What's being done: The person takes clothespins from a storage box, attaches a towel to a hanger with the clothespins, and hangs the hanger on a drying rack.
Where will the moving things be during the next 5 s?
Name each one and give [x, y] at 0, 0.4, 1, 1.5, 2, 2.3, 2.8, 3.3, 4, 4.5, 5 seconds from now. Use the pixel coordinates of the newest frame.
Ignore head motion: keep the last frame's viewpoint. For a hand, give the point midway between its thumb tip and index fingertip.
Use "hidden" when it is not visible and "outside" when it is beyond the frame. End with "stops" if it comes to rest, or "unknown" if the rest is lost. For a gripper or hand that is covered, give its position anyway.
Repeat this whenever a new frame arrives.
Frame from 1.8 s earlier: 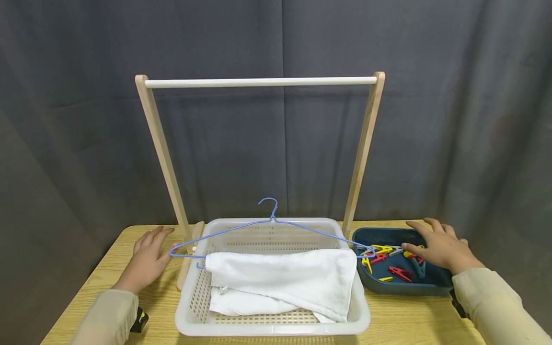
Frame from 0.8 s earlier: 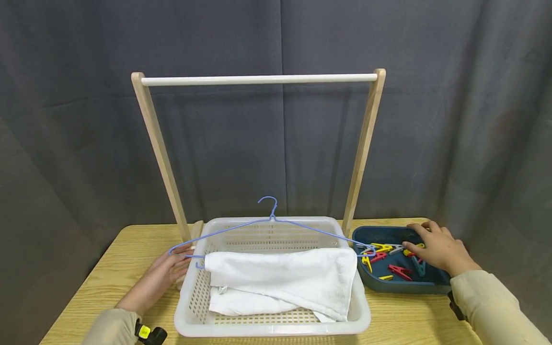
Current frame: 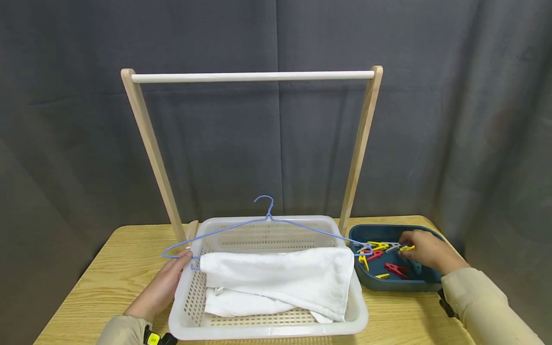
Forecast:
red clothespin: [397, 270] [397, 270] [397, 270] [397, 270] [397, 270] [395, 270] [396, 269] [396, 266] [398, 258] [398, 255] [396, 247]
right hand: [394, 247] [391, 253] [390, 259] [395, 266] [395, 266] [398, 267] [400, 266] [397, 261] [396, 251] [393, 248] [391, 242]

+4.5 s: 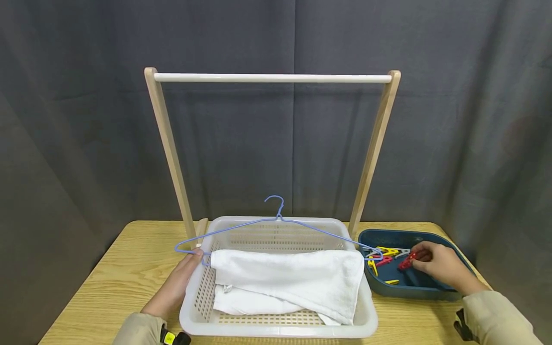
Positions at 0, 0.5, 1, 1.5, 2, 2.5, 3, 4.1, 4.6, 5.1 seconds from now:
blue wire hanger: [279, 218] [279, 218] [279, 218] [279, 218] [279, 218] [279, 218] [279, 218] [279, 219] [278, 219] [278, 207]
red clothespin: [408, 262] [406, 253] [406, 250] [409, 246] [408, 242] [404, 240] [403, 237] [392, 236] [391, 236] [386, 235]
left hand: [209, 245] [208, 245] [209, 245] [202, 244] [188, 236] [203, 227] [216, 226] [222, 228] [220, 228] [218, 221]
right hand: [403, 254] [401, 247] [401, 243] [405, 239] [407, 234] [402, 232] [402, 229] [392, 230] [390, 230] [387, 228]

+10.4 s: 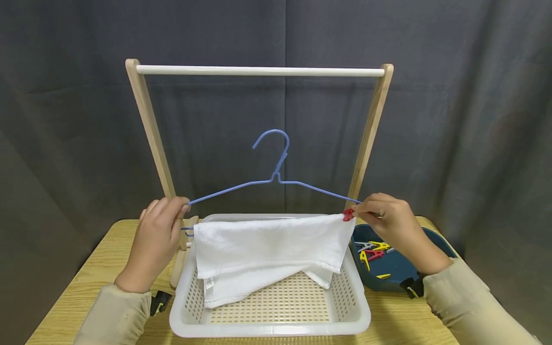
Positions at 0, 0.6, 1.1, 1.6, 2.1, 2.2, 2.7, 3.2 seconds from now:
blue wire hanger: [276, 176] [276, 185] [278, 191] [280, 197] [278, 192] [279, 191] stops
left hand: [195, 206] [197, 212] [201, 219] stops

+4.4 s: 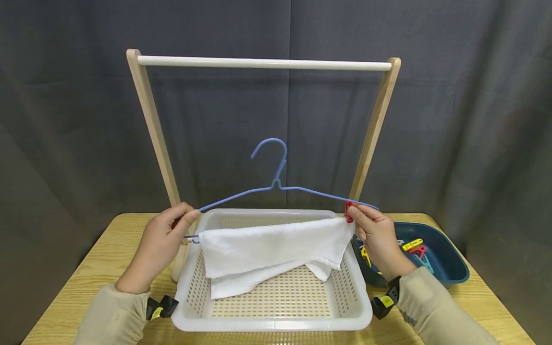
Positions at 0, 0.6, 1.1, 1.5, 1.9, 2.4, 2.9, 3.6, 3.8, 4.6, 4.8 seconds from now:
blue wire hanger: [277, 183] [278, 182] [276, 176] [280, 177] [277, 176] [277, 177] [274, 179] [268, 187] [268, 187] stops
red clothespin: [348, 212] [348, 216] [351, 217] [351, 216] [348, 212] [350, 211] [351, 213] [343, 220] [342, 221] [335, 221] [334, 221]
right hand: [347, 205] [348, 208] [350, 205] [350, 205] [347, 204] [350, 205] [353, 207] [363, 216] [371, 215] [385, 210] [387, 211]

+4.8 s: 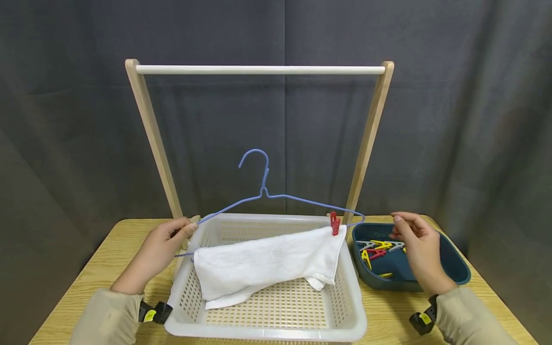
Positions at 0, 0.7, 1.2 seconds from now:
right hand: [387, 213] [384, 219] [378, 231]

